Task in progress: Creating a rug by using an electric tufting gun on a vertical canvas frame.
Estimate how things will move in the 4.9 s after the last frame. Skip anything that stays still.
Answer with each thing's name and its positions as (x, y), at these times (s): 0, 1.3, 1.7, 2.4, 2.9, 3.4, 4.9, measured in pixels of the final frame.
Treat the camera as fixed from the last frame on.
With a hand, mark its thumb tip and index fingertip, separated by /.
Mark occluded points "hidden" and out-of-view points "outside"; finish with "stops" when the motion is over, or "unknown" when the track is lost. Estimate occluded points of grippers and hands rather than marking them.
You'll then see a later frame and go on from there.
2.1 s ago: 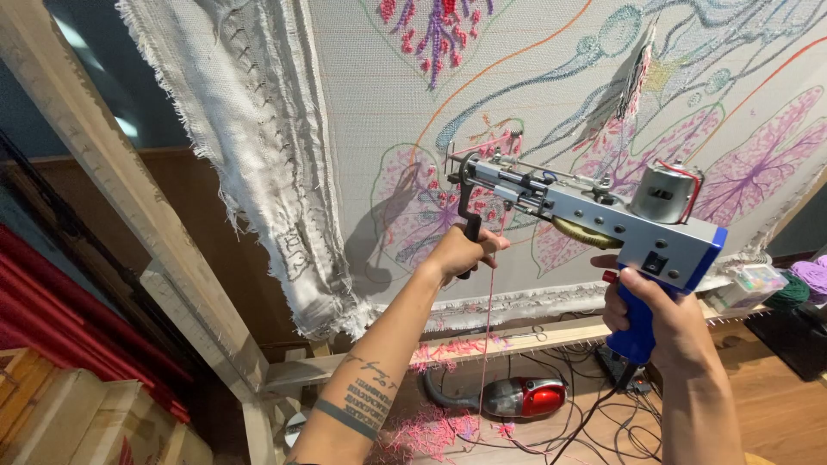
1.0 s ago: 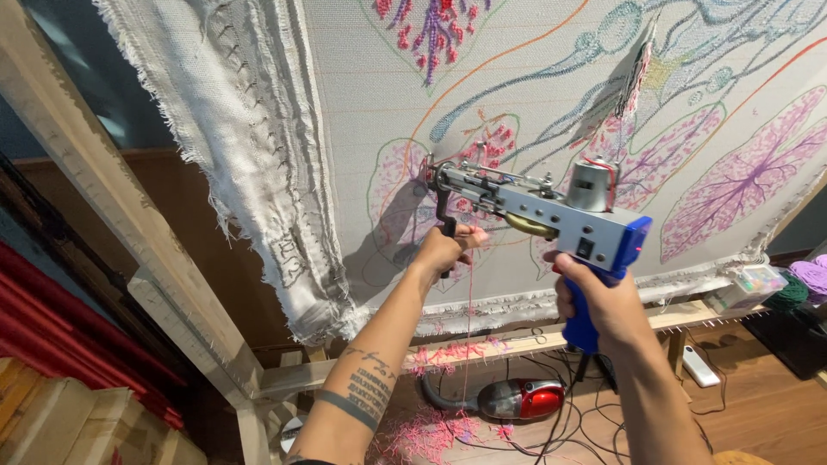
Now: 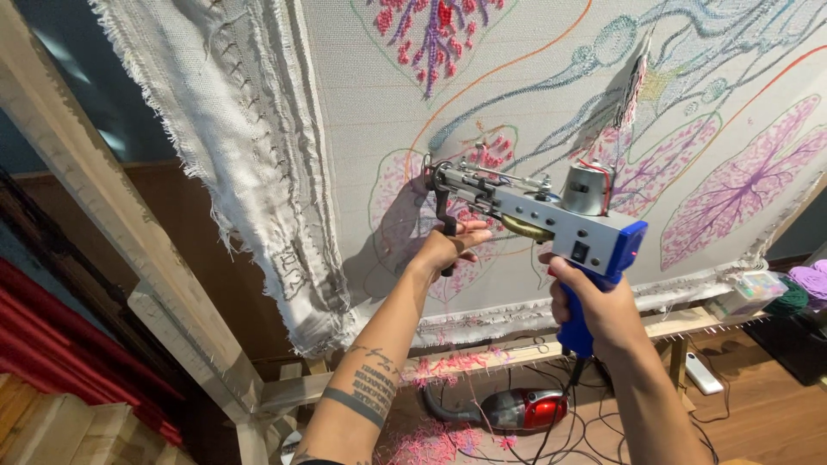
silver and blue electric tufting gun: (545, 220) (573, 244) (548, 226) (526, 213) (572, 236) (615, 255) (620, 288)
left hand: (490, 235)/(482, 224) (499, 273)/(494, 275) (488, 250)/(483, 246) (477, 232)/(472, 225) (500, 249)/(501, 248) (521, 255)/(516, 256) (441, 196)/(438, 196)
right hand: (554, 259)/(556, 271) (597, 295)/(576, 289) (560, 267)/(556, 276) (530, 253)/(526, 265) (594, 287)/(574, 276) (642, 321)/(615, 301) (648, 356)/(638, 356)

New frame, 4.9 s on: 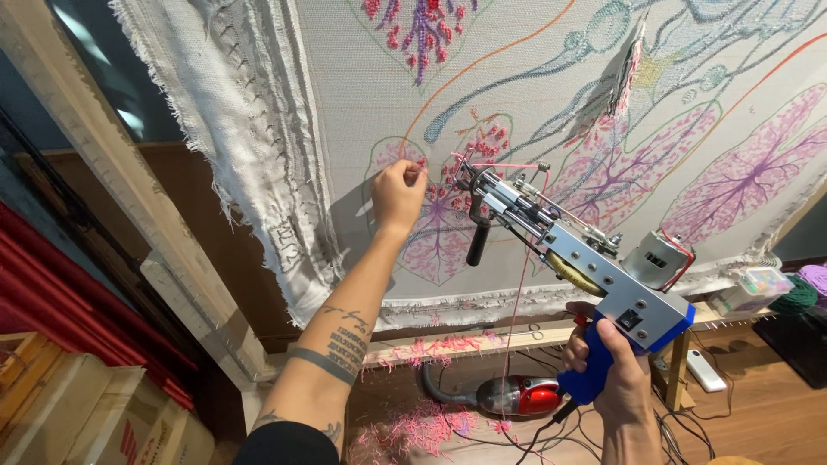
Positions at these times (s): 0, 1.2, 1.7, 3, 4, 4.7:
silver and blue electric tufting gun: (581, 262) (553, 275) (524, 269) (513, 278) (527, 275) (542, 247)
left hand: (421, 174)/(419, 173) (473, 265)/(470, 264) (436, 279)/(442, 293) (431, 309)/(427, 306) (437, 316)/(435, 314) (450, 257)/(455, 261)
right hand: (601, 328)/(595, 328) (590, 333)/(553, 315) (562, 315)/(534, 318) (555, 318)/(526, 323) (570, 315)/(531, 322) (560, 303)/(545, 290)

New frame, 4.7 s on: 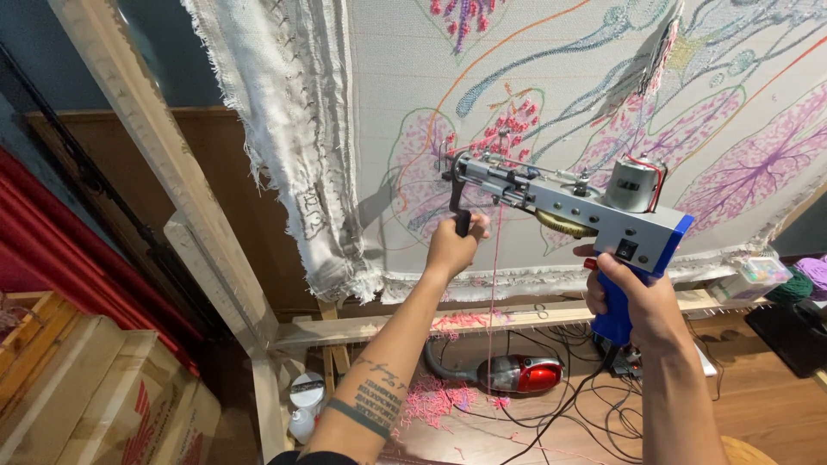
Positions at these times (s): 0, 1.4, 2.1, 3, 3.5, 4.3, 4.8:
silver and blue electric tufting gun: (579, 213) (514, 170) (551, 173) (622, 196) (603, 196) (574, 191) (565, 184)
left hand: (483, 223)/(485, 229) (449, 177)/(455, 181) (480, 193)/(486, 172) (527, 211)/(532, 208) (525, 204)/(512, 182) (502, 215)/(499, 220) (500, 206)/(499, 206)
right hand: (602, 262)/(583, 252) (511, 199)/(516, 220) (556, 201)/(560, 216) (647, 246)/(617, 238) (625, 246)/(604, 236) (594, 235)/(577, 229) (579, 226)/(562, 222)

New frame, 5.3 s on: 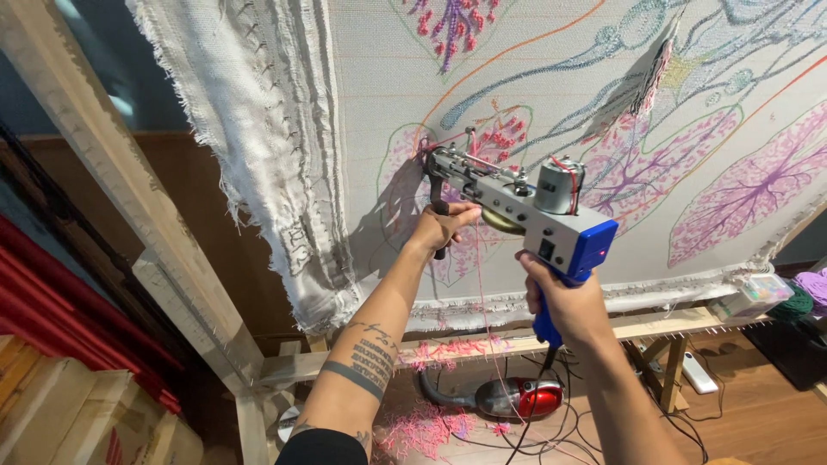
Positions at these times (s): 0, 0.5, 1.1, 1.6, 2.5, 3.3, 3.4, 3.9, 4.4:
silver and blue electric tufting gun: (521, 213) (525, 203) (581, 231) (598, 250) (593, 270) (568, 271) (568, 269) (574, 266) (581, 263)
left hand: (479, 211)/(476, 204) (483, 203)/(477, 197) (504, 235)/(512, 226) (512, 234)/(512, 222) (437, 150)/(439, 153) (437, 161)/(440, 154) (435, 157)/(438, 159) (435, 164)/(433, 155) (433, 162)/(434, 162)
right hand: (525, 257)/(525, 267) (529, 244)/(525, 251) (599, 289)/(581, 275) (618, 309)/(598, 287) (618, 330)/(598, 321) (580, 324)/(548, 305) (580, 321)/(546, 304) (584, 318)/(552, 302) (593, 315)/(558, 299)

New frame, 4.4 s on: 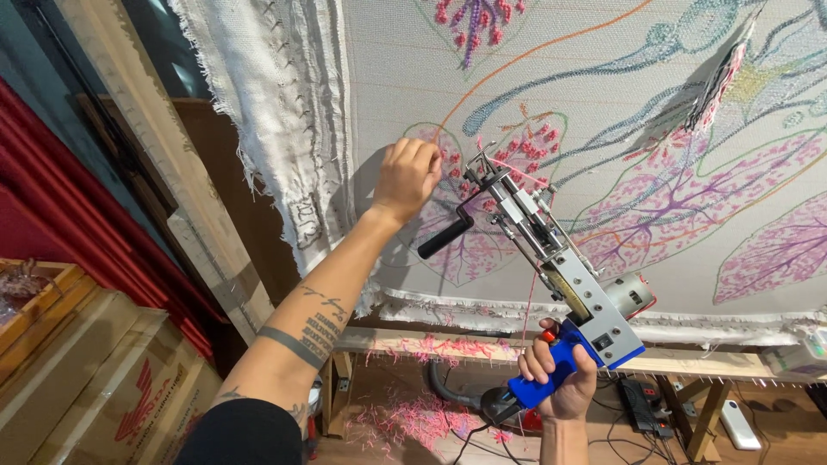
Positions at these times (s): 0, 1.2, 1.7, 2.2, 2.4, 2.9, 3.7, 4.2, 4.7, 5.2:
silver and blue electric tufting gun: (576, 287) (587, 283) (580, 281) (582, 257) (571, 261) (580, 249) (589, 254) (609, 254) (588, 249) (570, 235)
left hand: (437, 159)/(437, 158) (438, 184)/(435, 184) (474, 255)/(473, 218) (484, 267)/(491, 254) (480, 254)/(479, 255) (473, 268)/(487, 259) (484, 265)/(488, 266) (503, 253)/(503, 259) (498, 254)/(500, 248) (492, 244)/(492, 237)
right hand: (578, 346)/(545, 321) (592, 344)/(553, 319) (580, 343)/(564, 328) (607, 321)/(578, 296) (600, 323)/(572, 302) (605, 313)/(575, 290) (616, 322)/(583, 297) (625, 334)/(603, 301) (594, 326)/(582, 302) (572, 307)/(562, 287)

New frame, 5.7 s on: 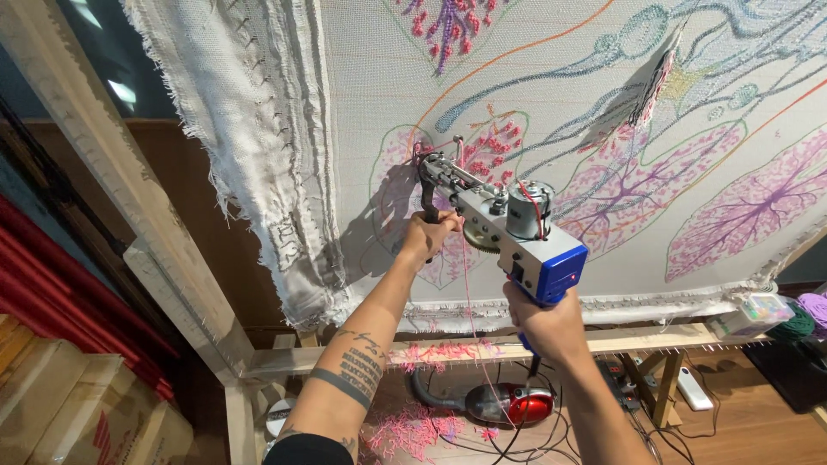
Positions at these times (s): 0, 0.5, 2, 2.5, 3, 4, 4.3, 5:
silver and blue electric tufting gun: (501, 229) (491, 225) (573, 259) (568, 256) (563, 252) (528, 231) (493, 219) (513, 216)
left hand: (457, 218)/(458, 217) (450, 214)/(448, 215) (496, 255)/(506, 250) (487, 256)/(496, 253) (488, 261)/(490, 262) (481, 245)/(476, 236) (461, 223)/(459, 217) (477, 229)/(478, 207)
right hand: (504, 290)/(505, 298) (492, 287)/(482, 274) (590, 341)/(570, 303) (583, 341)/(560, 303) (576, 337)/(553, 294) (533, 306)/(523, 282) (483, 292)/(477, 274) (510, 285)/(509, 277)

